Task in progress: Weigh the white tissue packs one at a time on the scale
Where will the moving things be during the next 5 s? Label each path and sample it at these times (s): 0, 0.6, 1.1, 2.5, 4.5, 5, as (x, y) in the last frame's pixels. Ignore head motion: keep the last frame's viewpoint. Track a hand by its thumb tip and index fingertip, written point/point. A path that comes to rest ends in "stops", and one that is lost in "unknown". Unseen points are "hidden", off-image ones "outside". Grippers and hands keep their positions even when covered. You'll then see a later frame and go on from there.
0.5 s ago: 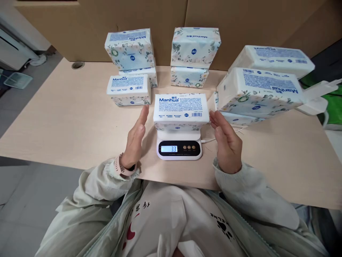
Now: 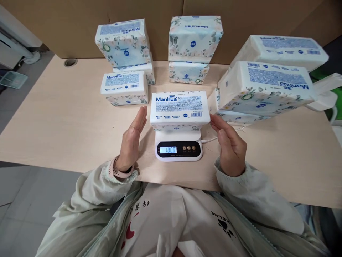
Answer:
left hand: (132, 128)/(145, 108) (132, 129)/(145, 109) (133, 128)/(146, 109) (135, 131)/(148, 109) (91, 76)/(79, 34) (167, 27)/(181, 34)
right hand: (218, 132)/(215, 116) (223, 130)/(217, 115) (222, 131)/(216, 116) (217, 131)/(215, 117) (195, 47)/(202, 22) (214, 39)/(217, 41)

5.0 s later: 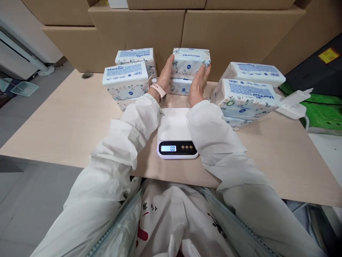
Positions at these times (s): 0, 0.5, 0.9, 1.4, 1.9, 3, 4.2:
white floral tissue pack: (190, 63) (186, 66) (181, 115) stops
left hand: (170, 53)/(181, 59) (160, 81)/(170, 70) (160, 132)/(164, 113) (145, 125)/(149, 109) (145, 125)/(149, 111) (145, 125)/(150, 112) (142, 123)/(149, 112)
right hand: (205, 63)/(208, 64) (204, 81)/(210, 60) (198, 136)/(199, 117) (215, 133)/(216, 119) (214, 132)/(211, 121) stops

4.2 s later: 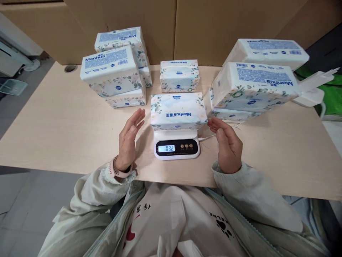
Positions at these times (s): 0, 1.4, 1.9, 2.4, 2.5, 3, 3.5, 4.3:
white floral tissue pack: (178, 111) (121, 113) stops
white floral tissue pack: (180, 76) (180, 76) (180, 76) (176, 59) (172, 73) (176, 111) stops
left hand: (133, 125)/(141, 110) (123, 127)/(97, 108) (155, 58)/(168, 70) (157, 70)/(165, 68) (157, 100)/(169, 81) (146, 137)/(134, 106) (138, 145)/(137, 110) (142, 142)/(140, 112)
right hand: (217, 129)/(212, 118) (150, 120)/(145, 110) (197, 73)/(201, 62) (203, 66)/(204, 53) (206, 86)/(204, 67) (221, 142)/(221, 118) (225, 139)/(217, 120) (226, 135)/(217, 121)

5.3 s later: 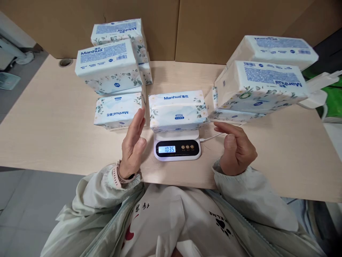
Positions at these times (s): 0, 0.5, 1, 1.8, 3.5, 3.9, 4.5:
white floral tissue pack: (118, 111) (118, 111) (118, 111) (118, 111) (118, 111) (163, 108) (175, 110)
white floral tissue pack: (177, 111) (177, 111) (177, 111) (176, 109) (179, 69) stops
left hand: (144, 141)/(140, 111) (146, 143)/(142, 112) (147, 143)/(140, 111) (162, 135)/(159, 88) (90, 119)/(108, 119) (137, 134)/(145, 106) (117, 117)/(126, 106)
right hand: (226, 136)/(219, 122) (226, 137)/(219, 122) (227, 137)/(219, 123) (186, 127)/(199, 93) (126, 116)/(134, 99) (190, 134)/(186, 102) (218, 131)/(216, 114)

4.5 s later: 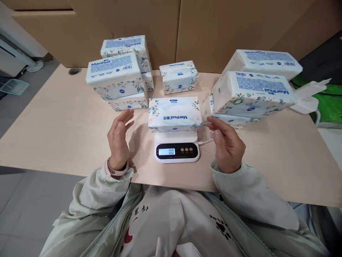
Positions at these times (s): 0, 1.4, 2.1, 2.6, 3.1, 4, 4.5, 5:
white floral tissue pack: (175, 114) (175, 114) (175, 114) (175, 114) (175, 114) (179, 57) stops
white floral tissue pack: (253, 94) (253, 94) (253, 94) (253, 94) (253, 94) (253, 94) (253, 94) (239, 91)
left hand: (121, 120)/(130, 110) (132, 123)/(140, 121) (133, 124)/(140, 120) (139, 126)/(142, 120) (147, 129)/(147, 116) (170, 67)/(170, 64) (183, 71)/(174, 43) (214, 81)/(233, 72)
right hand: (215, 133)/(212, 118) (210, 132)/(206, 128) (210, 131)/(205, 126) (206, 132)/(203, 124) (200, 132)/(200, 118) (193, 68)/(200, 55) (184, 112)/(185, 93) (265, 117)/(252, 101)

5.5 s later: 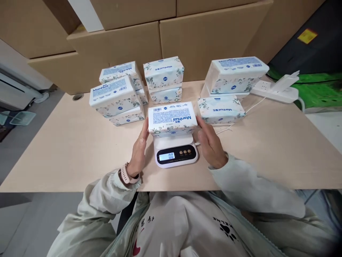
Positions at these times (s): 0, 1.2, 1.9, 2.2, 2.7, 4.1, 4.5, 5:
white floral tissue pack: (172, 119) (173, 118) (173, 118) (173, 118) (173, 118) (163, 98) stops
left hand: (142, 137)/(149, 117) (138, 139)/(145, 119) (135, 139)/(144, 119) (134, 139)/(143, 119) (133, 139)/(143, 120) (150, 105)/(153, 95) (153, 103)/(154, 94) (187, 91)/(194, 96)
right hand: (199, 132)/(196, 114) (205, 133)/(199, 118) (206, 132)/(200, 118) (207, 132)/(202, 118) (207, 133)/(202, 117) (175, 105)/(178, 98) (174, 96)/(176, 103) (251, 104)/(241, 103)

